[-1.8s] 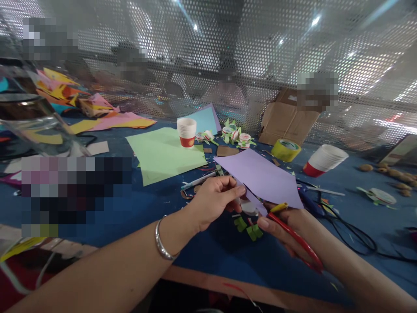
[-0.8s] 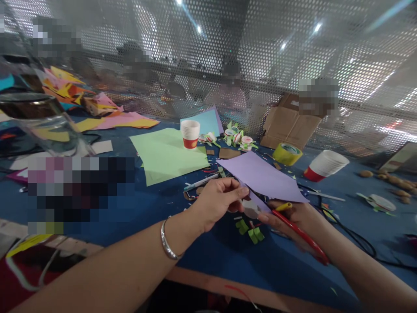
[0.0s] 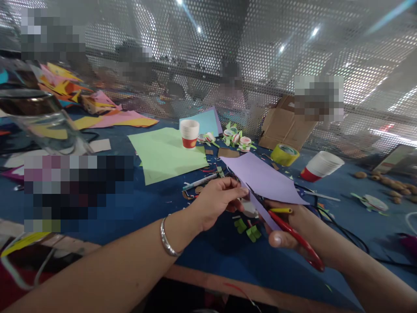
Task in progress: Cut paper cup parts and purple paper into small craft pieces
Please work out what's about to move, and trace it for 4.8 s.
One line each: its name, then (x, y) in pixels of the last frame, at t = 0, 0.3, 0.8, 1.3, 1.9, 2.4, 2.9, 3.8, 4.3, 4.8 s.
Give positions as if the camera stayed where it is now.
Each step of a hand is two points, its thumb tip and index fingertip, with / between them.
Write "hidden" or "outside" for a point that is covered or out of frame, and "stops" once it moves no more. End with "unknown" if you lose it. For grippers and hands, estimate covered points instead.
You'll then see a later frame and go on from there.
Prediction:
purple paper sheet: (265, 178) (266, 178) (263, 177) (264, 178) (261, 175) (259, 173) (264, 174) (238, 103) (176, 118) (181, 124)
scissors with red and yellow handles: (277, 218) (274, 214) (274, 212) (272, 211) (270, 211) (269, 209) (276, 211) (266, 225) (272, 218) (281, 210)
left hand: (253, 190)/(243, 194) (260, 196)/(247, 198) (259, 194)/(245, 198) (257, 196)/(246, 200) (253, 196)/(245, 199) (251, 196)/(244, 199) (245, 197)/(238, 203) (196, 108)/(195, 115) (158, 122)/(163, 125) unknown
right hand: (262, 240)/(251, 216) (258, 228)/(250, 210) (253, 212)/(258, 217) unknown

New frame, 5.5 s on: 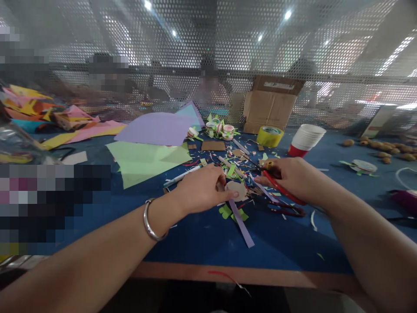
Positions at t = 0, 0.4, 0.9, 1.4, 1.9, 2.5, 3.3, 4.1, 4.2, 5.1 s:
scissors with red and yellow handles: (270, 177) (269, 177) (262, 178) (258, 182) (256, 182) (256, 183) (257, 181) (254, 176) (251, 178) (249, 183)
purple paper strip: (240, 223) (230, 213) (211, 185) (211, 186) (211, 182) (206, 185) (199, 202) (227, 182) (230, 184) (231, 186)
left hand: (241, 196)/(224, 188) (234, 193)/(223, 190) (229, 163)/(227, 166) (229, 160)/(229, 167) (222, 154)/(229, 162) (226, 154)/(230, 161) (234, 164)/(229, 179) (232, 157)/(236, 158) (233, 158)/(237, 160) (229, 160)/(233, 164)
right hand: (254, 178)/(272, 179) (252, 178)/(271, 179) (244, 188)/(256, 185) (243, 198)/(249, 190) (245, 208)/(252, 193) (248, 215)/(253, 192) (241, 191)/(256, 191) (232, 190)/(240, 175) (230, 191)/(238, 177) (234, 190)/(238, 180)

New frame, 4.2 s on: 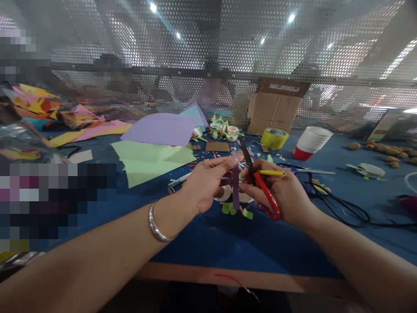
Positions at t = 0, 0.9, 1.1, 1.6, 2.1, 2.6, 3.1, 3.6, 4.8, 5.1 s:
scissors with red and yellow handles: (259, 179) (256, 185) (254, 185) (250, 187) (262, 174) (270, 166) (273, 166) (276, 167) (272, 172) (268, 172)
purple paper strip: (236, 184) (237, 187) (235, 186) (233, 180) (245, 163) (245, 160) (251, 168) (251, 176) (249, 177) (242, 169)
left hand: (239, 158)/(243, 161) (236, 161)/(239, 164) (237, 159)/(239, 166) (237, 161)/(239, 166) (244, 162)/(249, 165) (250, 170)/(249, 165) (254, 178)/(255, 179) (257, 187)/(253, 184) (257, 182)/(249, 186) (252, 167)/(239, 172)
right hand: (237, 192)/(244, 178) (240, 191)/(244, 181) (240, 191)/(243, 180) (239, 190)/(240, 185) (240, 180)/(243, 173) (247, 171)/(254, 165) (249, 172)/(255, 164) (251, 173)/(259, 168) (250, 185)/(256, 177) (250, 190)/(255, 178)

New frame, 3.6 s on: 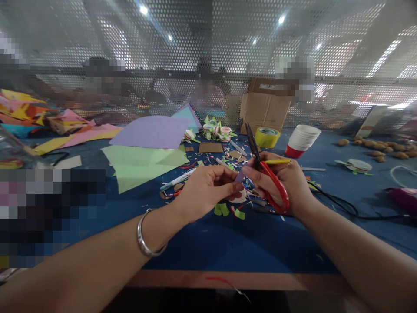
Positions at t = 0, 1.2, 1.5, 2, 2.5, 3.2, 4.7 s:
scissors with red and yellow handles: (264, 167) (260, 173) (256, 173) (250, 180) stops
purple paper strip: (240, 177) (239, 178) (231, 170) (230, 169) (228, 166) (224, 161) (224, 162)
left hand: (246, 187)/(243, 185) (246, 183)/(239, 187) (240, 168)/(228, 173) (237, 167)/(228, 173) (236, 167)/(228, 172) (228, 162)/(225, 165) (228, 165)/(228, 165)
right hand: (240, 174)/(248, 168) (239, 186)/(246, 178) (238, 192)/(244, 179) (235, 199)/(245, 186) (236, 188)/(248, 187) (236, 193)/(242, 183) (236, 194)/(242, 187)

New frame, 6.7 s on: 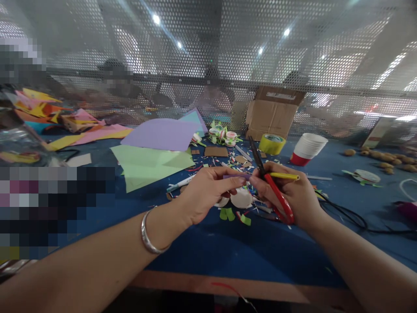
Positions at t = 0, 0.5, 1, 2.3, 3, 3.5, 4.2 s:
scissors with red and yellow handles: (268, 178) (262, 183) (260, 185) (260, 186) (263, 180) (263, 180) (260, 184)
purple paper strip: (241, 177) (240, 184) (230, 172) (233, 174) (236, 173) (240, 170) (239, 174)
left hand: (249, 178)/(246, 180) (246, 191)/(243, 193) (240, 167)/(234, 171) (242, 173)/(238, 173) (247, 170)/(237, 172) (256, 181)/(241, 172) (245, 183)/(244, 166)
right hand: (246, 184)/(254, 180) (243, 189)/(251, 185) (242, 204)/(248, 184) (244, 193)/(254, 192) (241, 190)/(247, 181) (241, 192)/(247, 179) (240, 190)/(248, 183)

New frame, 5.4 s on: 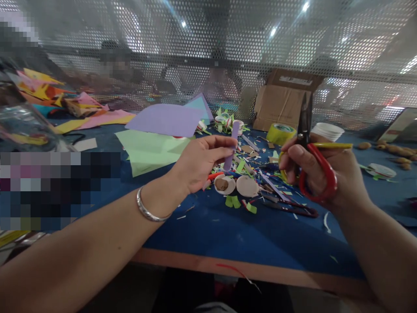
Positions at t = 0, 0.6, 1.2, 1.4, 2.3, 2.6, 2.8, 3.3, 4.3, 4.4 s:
scissors with red and yellow handles: (310, 150) (272, 171) (265, 181) (265, 182) (268, 184) (267, 183) (281, 173) (273, 178) (276, 167) (278, 167)
purple paper strip: (231, 146) (225, 145) (237, 162) (238, 163) (238, 168) (237, 166) (223, 183) (206, 213) stops
left hand: (237, 151)/(239, 144) (230, 149)/(234, 136) (238, 168)/(248, 152) (239, 171)/(250, 155) (240, 175)/(251, 159) (240, 173)/(250, 156) (234, 172)/(241, 159) (217, 207)/(229, 210) (253, 178)/(252, 175) (252, 174)/(249, 174)
right hand: (287, 149)/(285, 153) (258, 183)/(262, 176) (255, 196)/(258, 189) (255, 197)/(259, 191) (254, 192)/(263, 191) (256, 190)/(266, 190) (268, 180)/(278, 180) (269, 179)/(271, 176) (250, 177)/(259, 167) (251, 176)/(260, 167)

